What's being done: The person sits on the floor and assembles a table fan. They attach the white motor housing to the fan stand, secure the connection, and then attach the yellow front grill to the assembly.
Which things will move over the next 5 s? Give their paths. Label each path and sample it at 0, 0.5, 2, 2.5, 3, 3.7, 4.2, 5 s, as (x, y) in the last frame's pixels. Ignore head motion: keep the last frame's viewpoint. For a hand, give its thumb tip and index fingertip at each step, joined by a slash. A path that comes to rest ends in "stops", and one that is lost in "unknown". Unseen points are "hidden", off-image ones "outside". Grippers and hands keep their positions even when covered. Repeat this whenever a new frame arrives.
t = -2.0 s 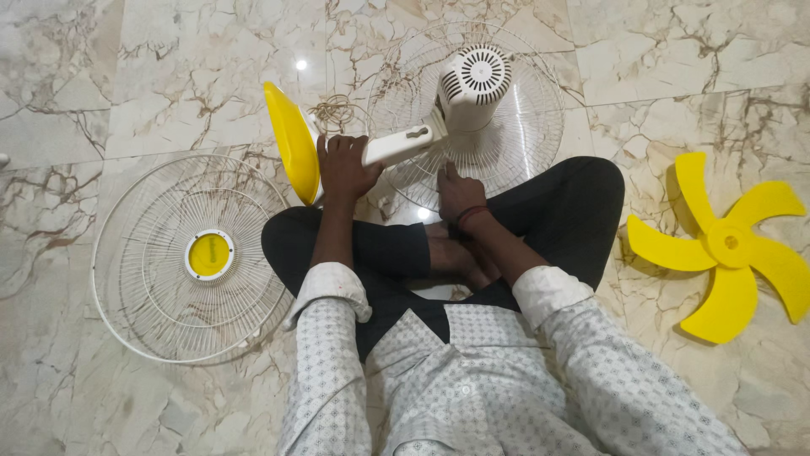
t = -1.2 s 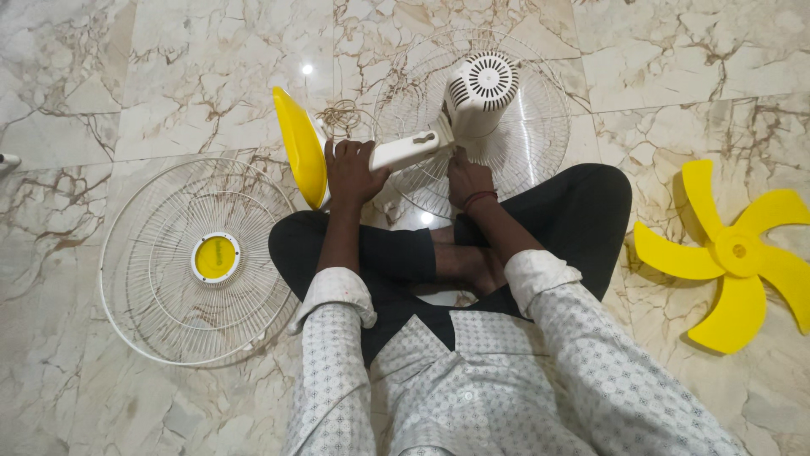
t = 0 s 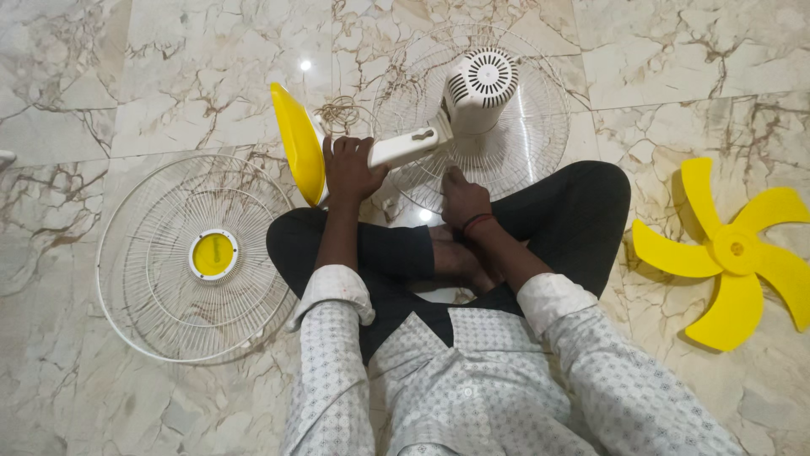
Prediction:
small grey-white cloth: hidden hidden hidden hidden (451, 187) hidden hidden (439, 156)
right hand: (448, 201)/(446, 183) (452, 187)/(451, 173) (455, 173)/(453, 156) (453, 186)/(449, 169) (453, 194)/(446, 173) (446, 150)/(436, 130) (448, 152)/(433, 123) (453, 175)/(444, 126)

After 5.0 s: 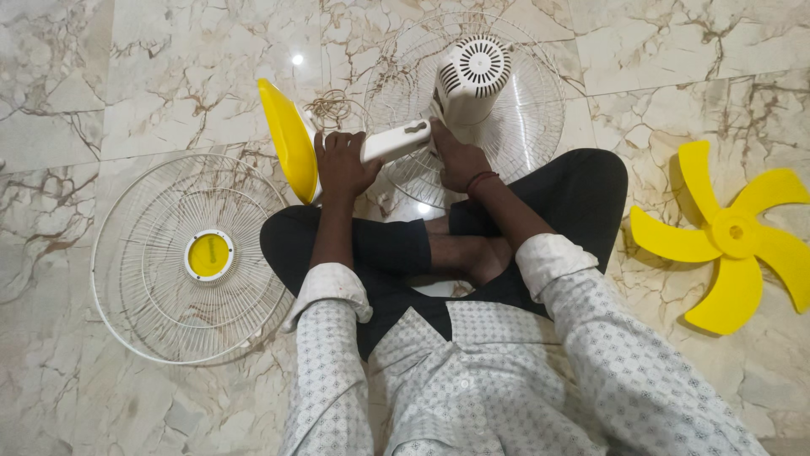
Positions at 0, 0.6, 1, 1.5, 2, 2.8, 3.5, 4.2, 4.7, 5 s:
small grey-white cloth: (432, 148) (432, 151) hidden hidden hidden (439, 154) (383, 191) (379, 191) (382, 193) hidden
left hand: (382, 161)/(363, 135) (381, 162)/(362, 135) (383, 162)/(364, 135) (382, 163)/(364, 135) (382, 162)/(363, 135) (380, 161)/(361, 134) (373, 163)/(370, 133) (360, 184)/(340, 144) stops
right hand: (446, 168)/(435, 117) (444, 158)/(433, 113) (435, 146)/(430, 128) (437, 133)/(423, 106) (439, 142)/(429, 103) (441, 163)/(435, 133) (395, 165)/(375, 132) (397, 166)/(386, 132) (379, 161)/(374, 143) (394, 147)/(395, 139)

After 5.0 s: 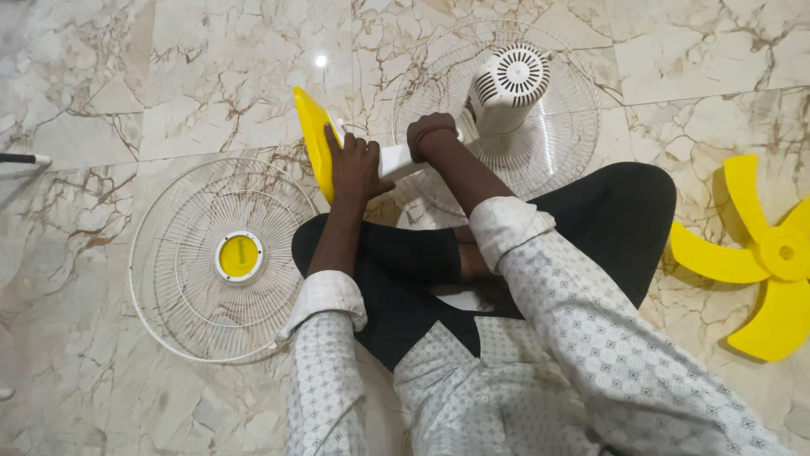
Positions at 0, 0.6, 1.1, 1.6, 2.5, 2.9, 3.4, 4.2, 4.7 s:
white fan body with yellow base and rear grill: (443, 142) (438, 141) (438, 147) (436, 147) (437, 149) (434, 148) (436, 149) (472, 119) (465, 121)
left hand: (391, 189)/(368, 152) (388, 187)/(369, 155) (386, 187)/(368, 154) (386, 187)/(369, 153) (386, 185)/(366, 154) (384, 189)/(363, 155) (379, 168)/(364, 157) (435, 169)/(425, 135) (364, 126)/(332, 105)
right hand: (423, 155)/(424, 146) (413, 151)/(414, 144) (420, 149)/(422, 150) (415, 152)/(417, 147) (416, 187)/(398, 150) (423, 180)/(417, 141) (391, 194)/(381, 158) (468, 150)/(458, 114) (437, 160)/(437, 120)

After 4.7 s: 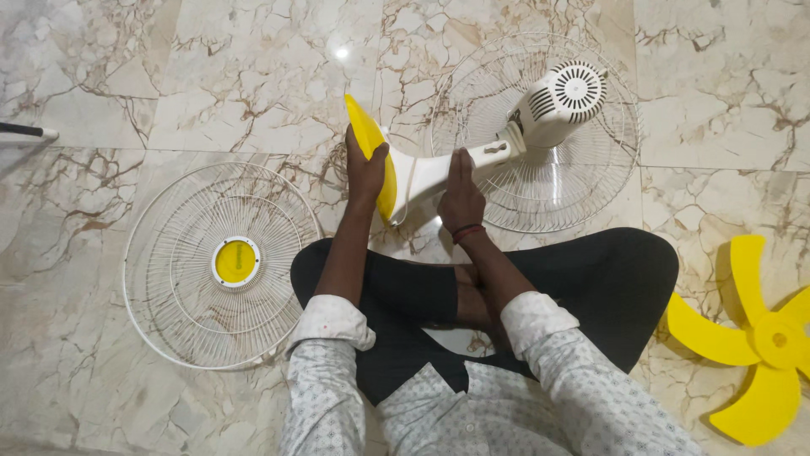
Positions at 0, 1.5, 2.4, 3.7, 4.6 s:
white fan body with yellow base and rear grill: (486, 155) (484, 156) (481, 149) (486, 146) (476, 141)
small grey-white cloth: hidden (405, 162) (403, 154) (390, 121) (397, 132)
left hand: (384, 147)/(354, 123) (374, 146)/(354, 126) (322, 169)/(324, 166) (370, 132)/(382, 137) (374, 145)/(371, 133)
right hand: (453, 188)/(458, 150) (391, 164)/(400, 151) (399, 161)/(396, 141) (390, 126)/(392, 120) (396, 140)/(399, 133)

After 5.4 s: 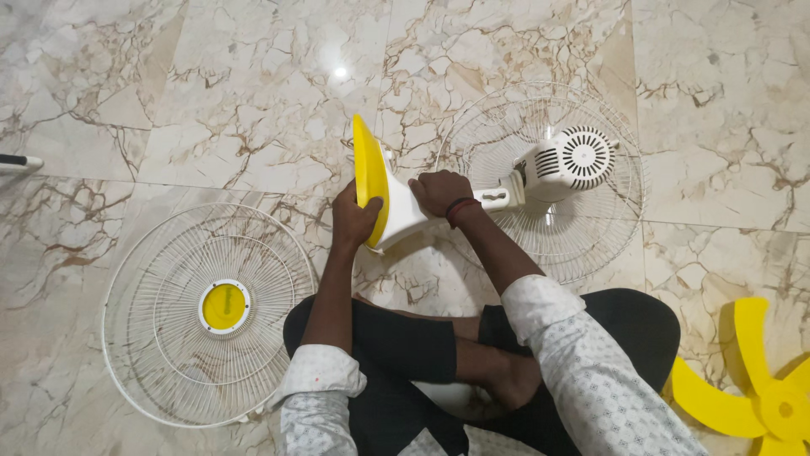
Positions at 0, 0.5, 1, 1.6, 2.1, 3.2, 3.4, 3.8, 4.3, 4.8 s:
left hand: (377, 198)/(375, 180) (373, 197)/(369, 179) (373, 199)/(366, 174) (375, 195)/(372, 190) (378, 194)/(375, 194) (379, 200)/(376, 196) (380, 200)/(377, 196) (382, 200)/(379, 198) (380, 200)/(376, 198) (382, 201)/(382, 187)
right hand: (412, 181)/(423, 191) (435, 184)/(450, 194) (435, 183)/(450, 197) (410, 175)/(418, 191) (394, 163)/(397, 181) (426, 193)/(435, 196) (449, 192)/(457, 195) (452, 189)/(464, 196) (412, 183)/(419, 193) (401, 170)/(400, 167)

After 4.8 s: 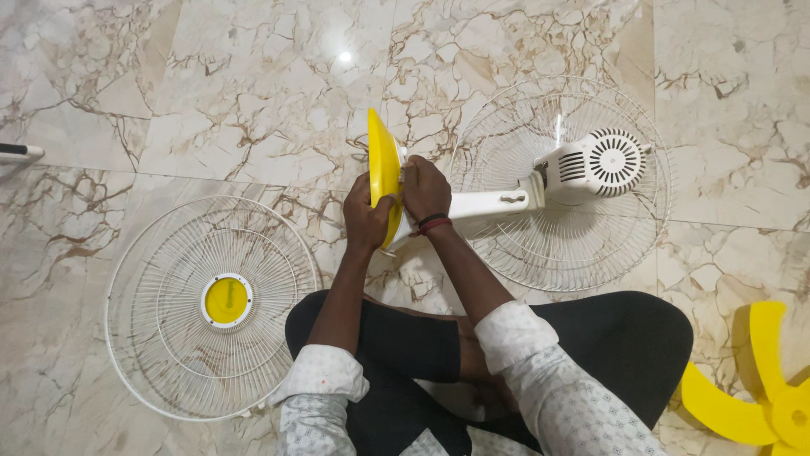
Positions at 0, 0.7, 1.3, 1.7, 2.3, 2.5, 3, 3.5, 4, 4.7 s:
small grey-white cloth: (405, 166) (392, 136) (400, 138) (410, 163) (417, 162) (420, 162) (419, 155) (421, 164) (421, 154) (417, 152)
right hand: (410, 163)/(409, 159) (393, 140)/(393, 126) (402, 134)/(398, 135) (415, 145)/(415, 149) (418, 163)/(417, 158) (418, 166)/(420, 160) (419, 161)/(420, 147) (427, 155)/(421, 142) (431, 146)/(428, 132) (418, 153)/(416, 146)

